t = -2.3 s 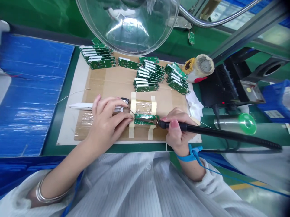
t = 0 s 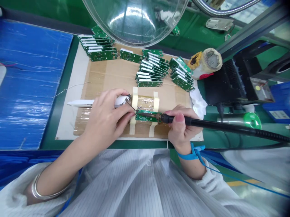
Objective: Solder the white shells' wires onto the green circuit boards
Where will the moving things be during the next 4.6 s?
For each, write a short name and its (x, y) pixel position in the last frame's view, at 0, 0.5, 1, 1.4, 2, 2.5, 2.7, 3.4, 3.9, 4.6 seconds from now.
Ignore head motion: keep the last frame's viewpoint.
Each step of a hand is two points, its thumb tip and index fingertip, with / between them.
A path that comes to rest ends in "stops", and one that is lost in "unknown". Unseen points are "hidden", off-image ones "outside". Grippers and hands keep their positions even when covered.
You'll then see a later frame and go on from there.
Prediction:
black soldering iron: (189, 121) (194, 119) (220, 99) (156, 135) (170, 135) (199, 145) stops
white plastic shell with wires: (97, 103) (97, 102) (100, 101) (135, 134) (138, 147) (141, 144) stops
left hand: (129, 111)/(131, 112) (130, 111)/(130, 112) (114, 119)/(118, 113) (130, 143)/(135, 130) (144, 132)/(144, 135) (143, 122)/(143, 126) stops
right hand: (176, 114)/(166, 116) (185, 111)/(171, 114) (209, 90)/(215, 77) (132, 154)/(147, 120) (143, 144)/(160, 115) (184, 139)/(176, 132) (184, 139)/(175, 133) (189, 137)/(177, 131) (186, 136)/(176, 131) (184, 135)/(175, 132)

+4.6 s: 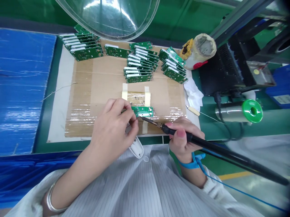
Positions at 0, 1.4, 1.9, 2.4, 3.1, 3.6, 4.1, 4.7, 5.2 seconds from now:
black soldering iron: (188, 137) (220, 93) (192, 133) (190, 133) (188, 122) (179, 123) (192, 85) (190, 108) (156, 112)
white plastic shell with wires: (133, 142) (138, 143) (138, 142) (138, 143) (137, 142) (125, 138) hidden hidden hidden
green circuit board: (142, 112) (142, 112) (142, 112) (142, 112) (142, 112) (140, 116) hidden outside outside
white plastic shell with wires: hidden hidden hidden hidden hidden hidden outside outside (114, 127)
green circuit board: hidden hidden hidden hidden hidden hidden (174, 72) (152, 106) (138, 112)
left hand: (133, 117)/(132, 122) (134, 119)/(136, 124) (135, 119)/(134, 122) (135, 119)/(135, 123) (136, 119)/(135, 123) (118, 127)/(126, 119) outside outside (89, 101)/(99, 101)
right hand: (174, 129)/(166, 127) (205, 93)/(204, 85) (176, 127)/(167, 124) (177, 127)/(167, 124) (171, 115)/(169, 106) (155, 116)/(163, 99) (174, 80)/(183, 62) (160, 105)/(165, 84) (140, 110)/(134, 95)

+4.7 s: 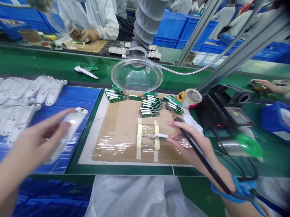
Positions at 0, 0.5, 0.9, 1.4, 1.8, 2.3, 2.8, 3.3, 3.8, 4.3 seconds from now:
black soldering iron: (190, 140) (166, 142) (163, 145) (177, 148) (186, 141) (181, 143) (180, 143) (182, 142) (186, 140) hidden
white plastic shell with wires: (67, 133) (133, 153) (132, 154) (130, 158) (129, 163) (129, 164) (129, 164) (128, 164) (128, 163) (128, 160)
green circuit board: (162, 136) (150, 141) stops
left hand: (72, 123)/(74, 112) (120, 131)/(122, 130) (138, 125)/(139, 128) (140, 130)/(140, 133) (141, 135)/(138, 142) (142, 136)/(138, 142) (143, 136)/(139, 142) (143, 136)/(139, 141) (143, 136)/(138, 141) (136, 133)/(139, 136)
right hand: (168, 136)/(170, 122) (153, 140)/(148, 128) (151, 142)/(146, 130) (161, 141)/(158, 132) (177, 136)/(169, 138) (168, 139)/(164, 139) (167, 138)/(163, 139) (171, 136)/(166, 138) (179, 133)/(171, 137) unknown

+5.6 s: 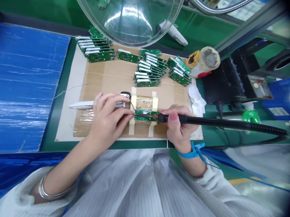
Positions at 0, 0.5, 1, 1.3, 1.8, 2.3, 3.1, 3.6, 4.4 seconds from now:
black soldering iron: (185, 119) (182, 123) (192, 121) (192, 122) (185, 123) (182, 124) (183, 119) (182, 125) (159, 136)
white plastic shell with wires: (99, 105) (98, 103) (99, 103) (100, 103) (98, 106) (97, 106) (99, 104) (99, 103) (133, 131)
left hand: (130, 112)/(130, 115) (130, 112)/(131, 114) (124, 114)/(133, 114) (128, 114)/(136, 114) (130, 113)/(129, 117) (130, 113)/(130, 116) (130, 109)/(131, 112) (128, 109)/(129, 112) (127, 130)/(130, 137)
right hand: (168, 113)/(162, 115) (165, 116)/(161, 117) (185, 114)/(171, 115) (184, 115)/(170, 117) (170, 116)/(162, 118) (168, 117)/(162, 118) (167, 112)/(160, 114) (166, 117)/(166, 107) (135, 150)/(148, 117)

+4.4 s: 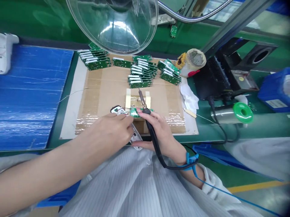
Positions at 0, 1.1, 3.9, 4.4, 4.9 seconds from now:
black soldering iron: (151, 130) (184, 134) hidden hidden hidden
white plastic shell with wires: (128, 127) (135, 136) hidden hidden (138, 138)
left hand: (122, 125)/(125, 133) (136, 118)/(136, 122) unknown
right hand: (131, 145)/(139, 112) (170, 129)/(162, 125) unknown

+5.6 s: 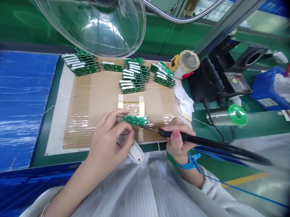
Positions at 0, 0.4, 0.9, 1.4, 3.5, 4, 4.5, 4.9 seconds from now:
black soldering iron: (185, 137) (181, 137) (179, 149) (181, 143) (187, 106) (152, 123) (148, 126) (153, 127)
white plastic shell with wires: (132, 148) (131, 147) (131, 147) (132, 147) outside stops
green circuit board: (136, 121) (136, 120) (136, 121) (136, 120) hidden hidden outside outside
white plastic shell with wires: hidden hidden hidden hidden outside (94, 123) (109, 133) (107, 139)
green circuit board: hidden hidden hidden hidden (158, 94) (132, 123) stops
left hand: (129, 128)/(131, 133) (130, 128)/(130, 132) (130, 128)/(131, 132) (130, 128)/(131, 132) outside (87, 136)/(94, 125) (114, 97)/(115, 100) (116, 104)/(118, 105)
right hand: (170, 130)/(162, 130) (166, 130)/(158, 131) (166, 138)/(155, 138) (170, 134)/(158, 135) (168, 90)/(171, 81) (135, 120)/(128, 109) (134, 127)/(126, 112) (139, 119)/(133, 109)

